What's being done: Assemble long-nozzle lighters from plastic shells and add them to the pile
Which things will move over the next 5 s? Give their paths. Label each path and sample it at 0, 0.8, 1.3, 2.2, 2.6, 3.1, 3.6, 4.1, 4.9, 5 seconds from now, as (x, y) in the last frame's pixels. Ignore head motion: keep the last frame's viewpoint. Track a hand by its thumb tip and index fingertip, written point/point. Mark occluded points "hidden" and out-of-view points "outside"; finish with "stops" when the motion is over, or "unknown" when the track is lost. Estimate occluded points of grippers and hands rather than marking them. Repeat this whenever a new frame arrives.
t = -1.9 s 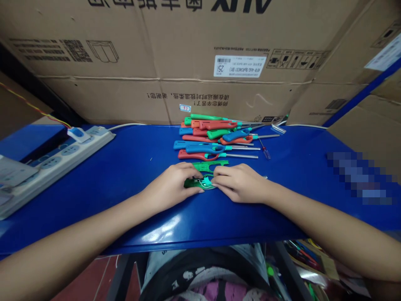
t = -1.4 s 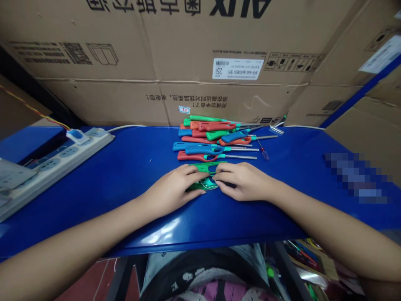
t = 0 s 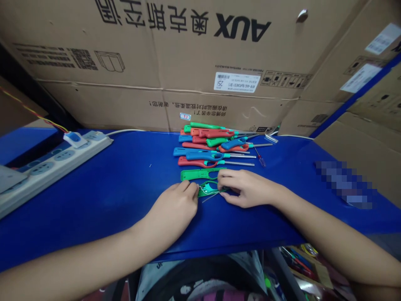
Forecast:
small silvery fuel tank with valve: (271, 138) (271, 138) (272, 134) (202, 170) (203, 171) (206, 172) (195, 168) (197, 171) (198, 178) (198, 178)
left hand: (188, 199)/(192, 199) (194, 200)/(207, 195) (199, 198)/(209, 192) (209, 178)/(214, 172) (208, 174)/(208, 179) (212, 180)/(212, 187) (203, 168)/(198, 172) (206, 170)/(199, 173) (210, 180)/(205, 178) (210, 181)/(206, 178)
right hand: (224, 195)/(221, 194) (225, 192)/(221, 193) (273, 137)/(271, 132) (205, 181)/(208, 178) (220, 175)/(211, 164) (218, 185)/(206, 170) (218, 203)/(214, 201) (216, 197)/(210, 192) (214, 182)/(213, 181) (214, 183)/(212, 182)

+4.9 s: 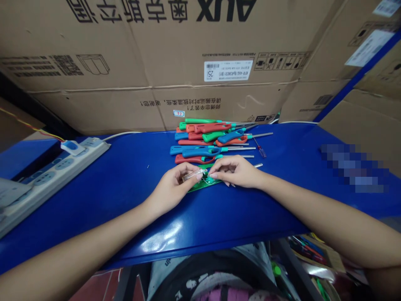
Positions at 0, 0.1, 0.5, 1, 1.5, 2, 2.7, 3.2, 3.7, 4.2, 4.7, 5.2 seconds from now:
green lighter shell with metal nozzle: (209, 181) (209, 181) (209, 181) (209, 181) (209, 181) (209, 181) (209, 181) (209, 181) (209, 181) (209, 181) (209, 181) (223, 181)
small silvery fuel tank with valve: (193, 175) (194, 175) (196, 175) (196, 176) (196, 178) (197, 179) (202, 180) (204, 177) (205, 178) (197, 179) (195, 186) (196, 183)
left hand: (205, 176)/(202, 174) (205, 177)/(202, 175) (207, 178)/(205, 177) (207, 179)/(205, 178) (206, 181)/(205, 179) (207, 179)/(206, 179) (208, 181)/(208, 180) (210, 179)/(210, 176) (210, 181)/(211, 180) (203, 183)/(202, 178) (200, 189)/(199, 186) (202, 188)/(200, 186)
right hand: (211, 178)/(210, 177) (211, 179)/(209, 177) (211, 175)/(209, 176) (211, 175)/(209, 177) (210, 176)/(209, 179) (209, 177)/(209, 180) (210, 174)/(216, 177) (208, 173)/(216, 174) (211, 176)/(217, 176) (214, 160)/(214, 163) (216, 163)/(212, 162) (214, 168)/(211, 169)

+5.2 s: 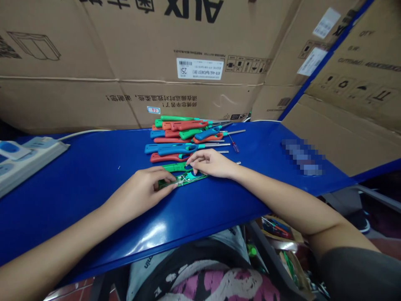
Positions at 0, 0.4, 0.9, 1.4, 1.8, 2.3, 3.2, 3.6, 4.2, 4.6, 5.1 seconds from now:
green lighter shell with metal nozzle: (193, 176) (187, 180) (184, 180) (184, 181) (184, 181) (185, 180) (188, 179) (190, 178) stops
left hand: (177, 185)/(177, 183) (177, 185)/(176, 184) (176, 184)/(174, 186) (177, 185)/(174, 186) (178, 185)/(174, 187) (179, 184)/(175, 186) (176, 187)/(176, 182) (181, 191)/(187, 186) (178, 184)/(178, 185) (183, 192)/(193, 183) (182, 192)/(195, 184)
right hand: (190, 165)/(187, 166) (190, 178)/(186, 176) (188, 178)/(186, 177) (186, 178)/(187, 178) (186, 179)/(188, 178) (188, 180)/(187, 178) (195, 182)/(199, 179) (200, 180)/(199, 179) (199, 180)/(198, 179) (199, 179)/(197, 179) (204, 177)/(198, 178)

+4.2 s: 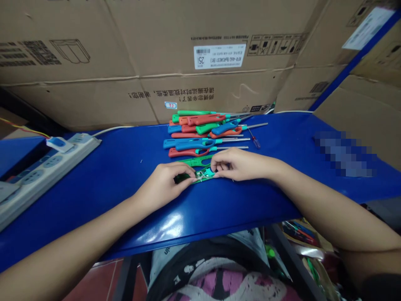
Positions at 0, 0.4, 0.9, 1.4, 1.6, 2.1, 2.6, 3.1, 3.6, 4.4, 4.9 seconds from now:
green plastic cover shell: (195, 162) (195, 162) (195, 162) (195, 162) (195, 162) (195, 162) (195, 162) (196, 162) (197, 162) (202, 155) (202, 156)
left hand: (196, 179)/(196, 180) (200, 188)/(211, 179) (200, 188)/(213, 180) (197, 185)/(211, 179) (197, 185)/(211, 180) (197, 185)/(210, 179) (197, 184)/(210, 180) (190, 174)/(197, 170) (194, 186)/(194, 178) (196, 178)/(196, 177) (195, 179)/(197, 177)
right hand: (216, 176)/(216, 175) (217, 175)/(215, 175) (222, 173)/(216, 174) (222, 172)/(221, 174) (220, 173)/(221, 176) (222, 172)/(220, 176) (218, 171)/(215, 172) (221, 156)/(212, 156) (217, 165)/(219, 163) (216, 157)/(221, 158) (216, 156)/(211, 152)

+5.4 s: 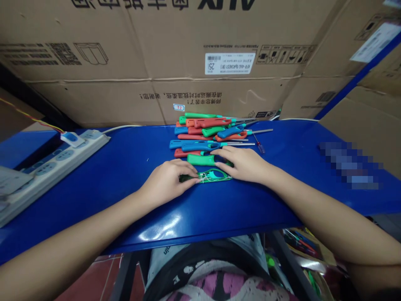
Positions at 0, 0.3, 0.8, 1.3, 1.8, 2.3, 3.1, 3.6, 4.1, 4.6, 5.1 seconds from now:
green plastic cover shell: (207, 160) (206, 158) (205, 156) (204, 171) (204, 175) stops
left hand: (199, 180)/(201, 180) (199, 181)/(201, 180) (198, 180)/(199, 180) (197, 179)/(200, 168) (194, 184)/(201, 174) (195, 185)/(200, 176) stops
right hand: (217, 164)/(211, 154) (216, 166)/(213, 153) (216, 164)/(214, 152) (215, 178)/(210, 167) (214, 182)/(210, 171) (215, 183)/(210, 172) (215, 182)/(209, 170) (214, 182)/(209, 170) (216, 182)/(211, 171) (215, 182)/(208, 171) (216, 183)/(211, 173)

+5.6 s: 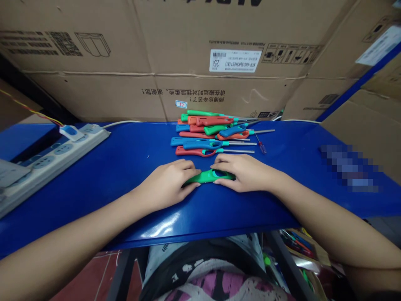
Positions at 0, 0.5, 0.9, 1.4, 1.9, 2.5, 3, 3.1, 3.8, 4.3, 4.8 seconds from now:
green lighter shell with metal nozzle: (212, 179) (211, 179) (211, 178) (211, 179) (212, 180) (212, 167) (209, 157) (208, 157) (205, 165) (207, 157) (206, 153)
green plastic cover shell: (207, 176) (206, 175) (205, 175) (205, 176) (206, 176) (207, 165) (203, 156) (202, 156) (199, 163) (202, 156) (200, 153)
left hand: (198, 183)/(201, 176) (198, 184)/(201, 176) (199, 183)/(202, 176) (198, 183)/(201, 175) (197, 185)/(201, 176) (198, 174)/(198, 169) (193, 166)/(201, 155) (192, 165)/(201, 153) (199, 170)/(202, 160) (195, 162)/(195, 156) (192, 162)/(191, 148)
right hand: (217, 182)/(210, 171) (217, 182)/(211, 170) (217, 180)/(211, 169) (216, 181)/(210, 170) (217, 182)/(211, 171) (218, 170)/(220, 166) (223, 161)/(220, 155) (225, 160)/(222, 156) (221, 165)/(215, 160) (219, 158)/(223, 157) (225, 155)/(218, 149)

